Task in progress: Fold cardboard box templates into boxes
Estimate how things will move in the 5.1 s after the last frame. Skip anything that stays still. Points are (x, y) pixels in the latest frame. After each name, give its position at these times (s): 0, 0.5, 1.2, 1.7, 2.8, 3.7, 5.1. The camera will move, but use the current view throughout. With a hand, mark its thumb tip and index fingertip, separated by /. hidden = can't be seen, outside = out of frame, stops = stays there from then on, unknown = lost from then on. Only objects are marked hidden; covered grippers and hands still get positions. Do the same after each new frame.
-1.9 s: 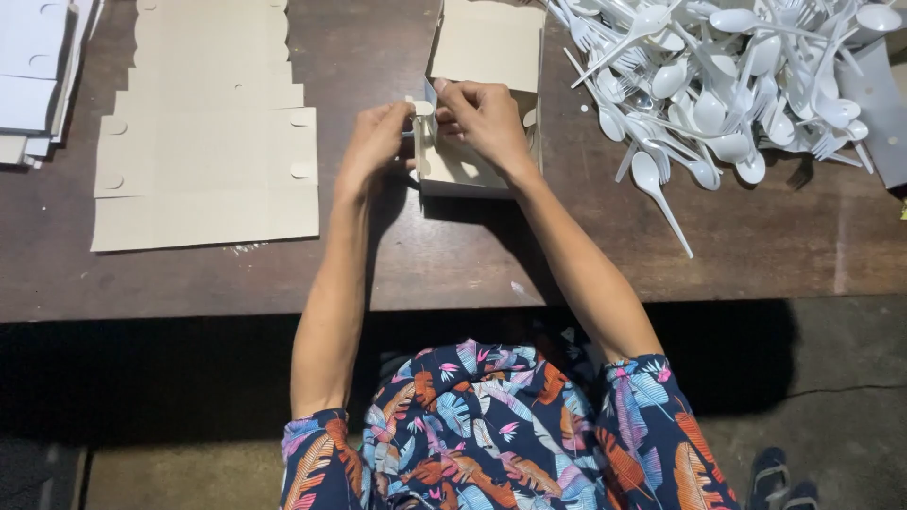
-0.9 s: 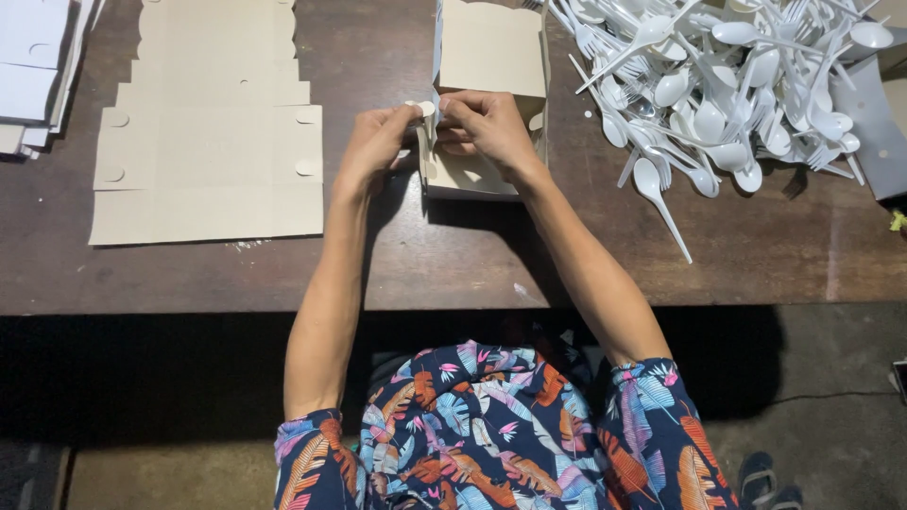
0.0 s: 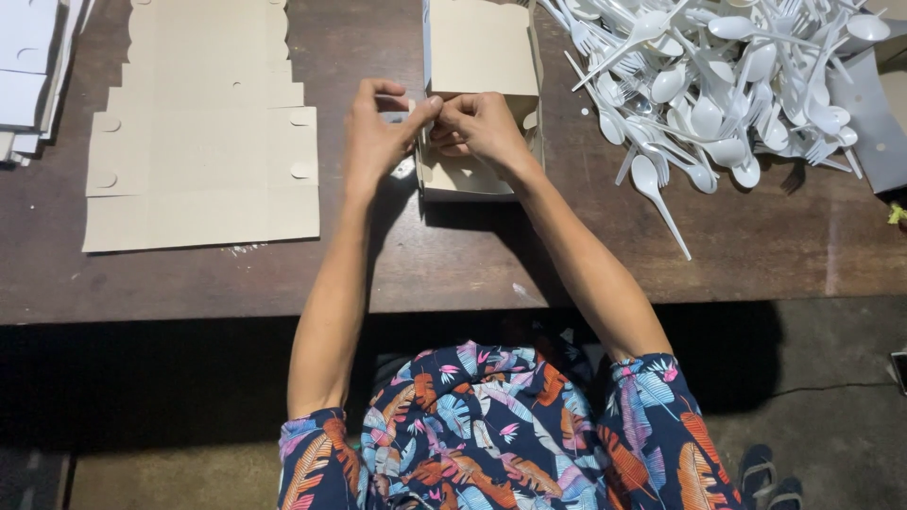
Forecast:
white cardboard box with scalloped lid: (480, 108) (479, 107) (477, 111) (487, 145) (490, 159) stops
left hand: (436, 103)/(401, 94) (434, 117)/(418, 84) (416, 120)/(413, 94) (443, 77)/(407, 60) (417, 72)/(398, 24) (414, 70)/(411, 27) (557, 56)/(553, 64)
right hand: (433, 104)/(433, 126) (435, 109)/(436, 132) (522, 44)/(524, 44) (533, 74)/(541, 65) (560, 90)/(553, 47) (549, 96)/(549, 44) (565, 59)/(559, 64)

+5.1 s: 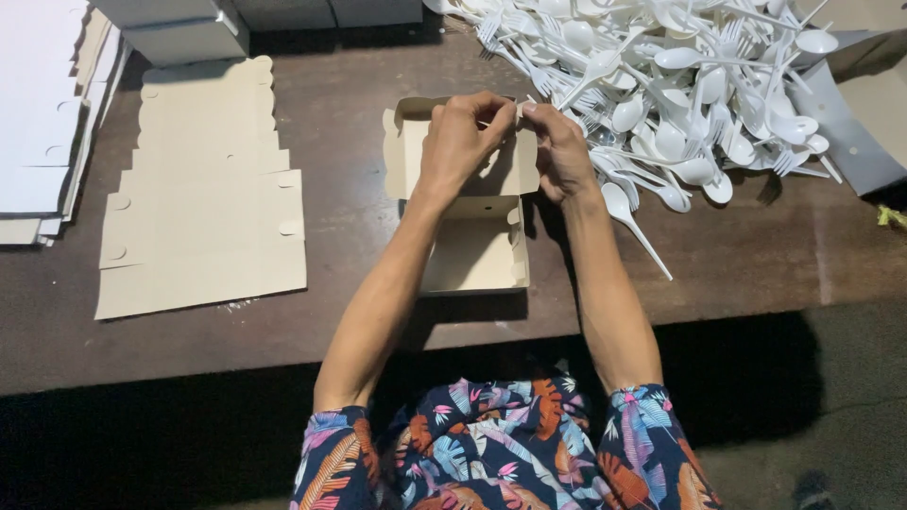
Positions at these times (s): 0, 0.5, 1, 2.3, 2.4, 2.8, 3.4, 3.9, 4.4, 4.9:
left hand: (514, 106)/(515, 112) (518, 114)/(517, 107) (511, 111)/(511, 104) (393, 134)/(389, 129) (394, 133)/(402, 138) (393, 134)/(402, 140) (397, 131)/(408, 139) (396, 129)/(406, 138) (404, 131)/(408, 131) (410, 129)/(415, 129)
right hand: (525, 106)/(522, 111) (522, 109)/(533, 123) (526, 104)/(519, 107) (506, 111)/(511, 93) (495, 100)/(500, 72) (423, 138)/(406, 118) (413, 130)/(403, 113) (421, 129)/(426, 113) (413, 124)/(416, 118) (419, 120)/(421, 126)

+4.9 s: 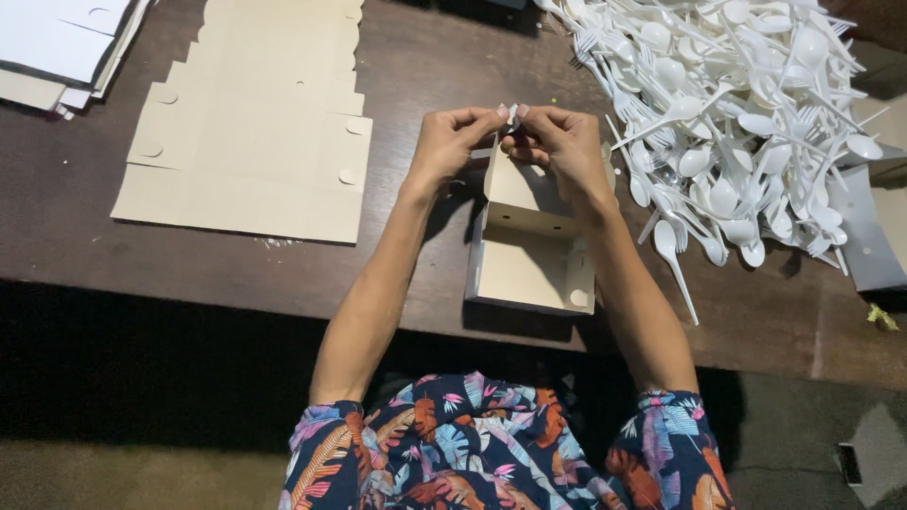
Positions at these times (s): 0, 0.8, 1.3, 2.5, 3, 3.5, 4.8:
white cardboard box with scalloped lid: (541, 213) (540, 213) (540, 213) (537, 223) (537, 223) (538, 220) (546, 175)
left hand: (506, 114)/(505, 116) (507, 113)/(503, 114) (507, 118)/(503, 119) (505, 132)/(488, 140) (497, 130)/(485, 130) (513, 127)/(492, 131) (507, 85)/(511, 56)
right hand: (517, 108)/(513, 114) (522, 112)/(513, 116) (513, 122)/(506, 118) (504, 133)/(500, 138) (514, 129)/(506, 137) (517, 121)/(509, 133) (637, 110)/(643, 78)

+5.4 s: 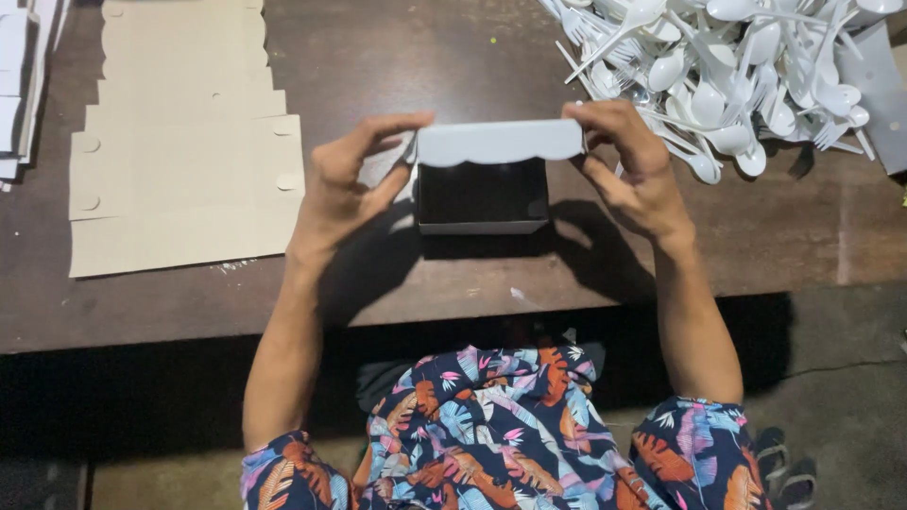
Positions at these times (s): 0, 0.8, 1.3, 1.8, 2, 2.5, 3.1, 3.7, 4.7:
white cardboard box with scalloped lid: (490, 173) (481, 176) (483, 173) (484, 157) (480, 147) (490, 155) (437, 108) outside outside
left hand: (412, 163)/(420, 121) (424, 224)/(440, 214) (392, 186)/(396, 114) (412, 121)/(418, 87) (376, 60)/(426, 86) (418, 107)/(438, 115) (344, 78)/(354, 68) outside outside
right hand: (574, 158)/(571, 108) (555, 218)/(543, 188) (581, 163)/(556, 111) (570, 106)/(512, 78) (543, 89)/(505, 66) (550, 96)/(517, 137) (507, 97)/(496, 79) (314, 24)/outside outside

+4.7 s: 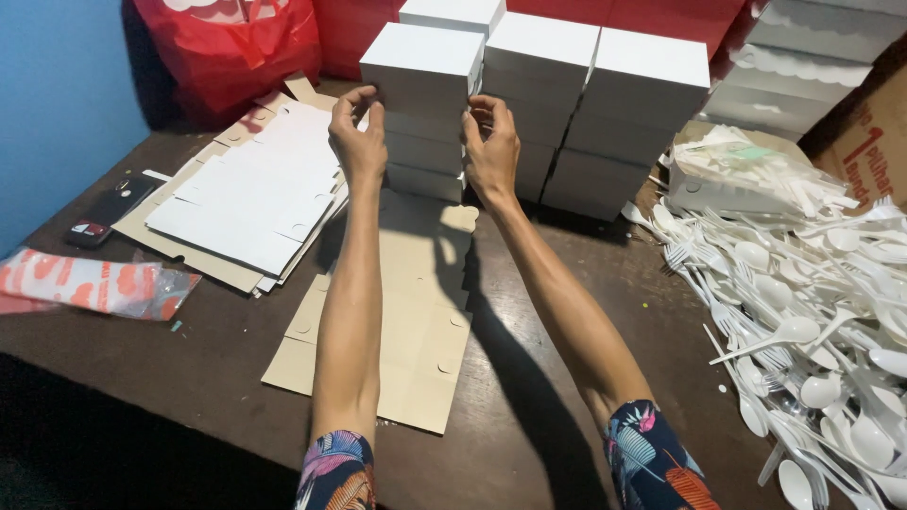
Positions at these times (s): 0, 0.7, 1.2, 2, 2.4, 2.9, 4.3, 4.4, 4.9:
beige cardboard box template: (390, 305) (390, 305) (390, 305) (398, 289) (400, 287) (399, 296) (616, 361) stops
left hand: (373, 106)/(372, 91) (393, 147)/(380, 117) (369, 281)/(317, 260) (332, 278)/(294, 272) (326, 266)/(286, 262) (319, 285)/(312, 290) (601, 411)/(601, 332) (607, 417)/(608, 342) outside/(600, 384)
right hand: (468, 114)/(470, 103) (446, 168)/(458, 129) (423, 294)/(452, 255) (440, 302)/(462, 267) (495, 280)/(496, 268) (455, 290)/(461, 282) (613, 382)/(618, 334) (606, 383)/(612, 332) (601, 388)/(607, 334)

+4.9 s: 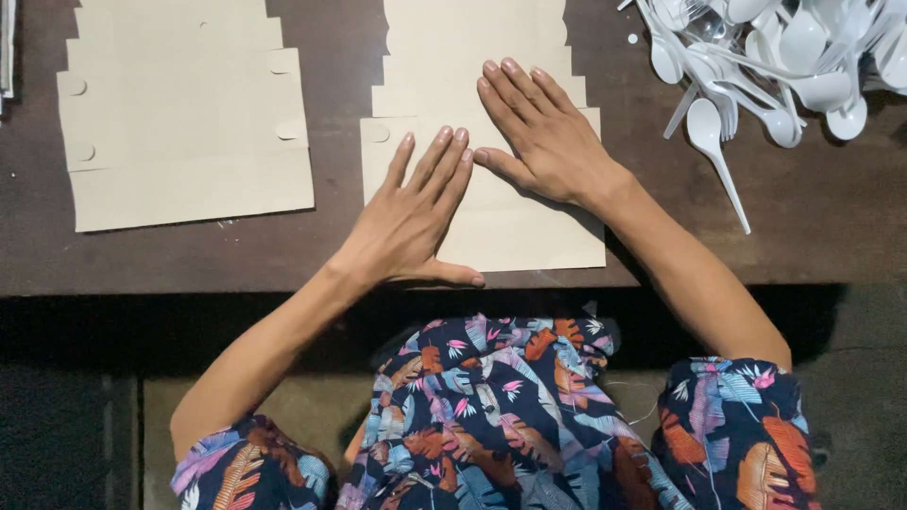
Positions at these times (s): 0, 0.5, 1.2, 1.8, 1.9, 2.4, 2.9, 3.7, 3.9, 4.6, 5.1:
beige cardboard box template: (479, 113) (482, 114) (476, 107) (472, 110) (472, 111) (468, 113) (475, 95) (487, 36) stops
left hand: (487, 289)/(473, 151) (474, 263)/(459, 216) (458, 175)/(463, 88) (463, 201)/(460, 79) (463, 202)/(460, 80) (455, 213)/(462, 84) (468, 176)/(459, 74) (473, 174)/(468, 104) (475, 177)/(467, 111) (458, 197)/(369, 100) (497, 199)/(476, 103)
right hand: (478, 155)/(477, 80) (481, 155)/(478, 81) (528, 114)/(505, 88) (452, 219)/(446, 88) (452, 219)/(446, 89) (553, 217)/(554, 130) (475, 259)/(466, 175) (467, 153)/(469, 88) (472, 153)/(474, 89) (545, 163)/(560, 98) (547, 163)/(560, 100)

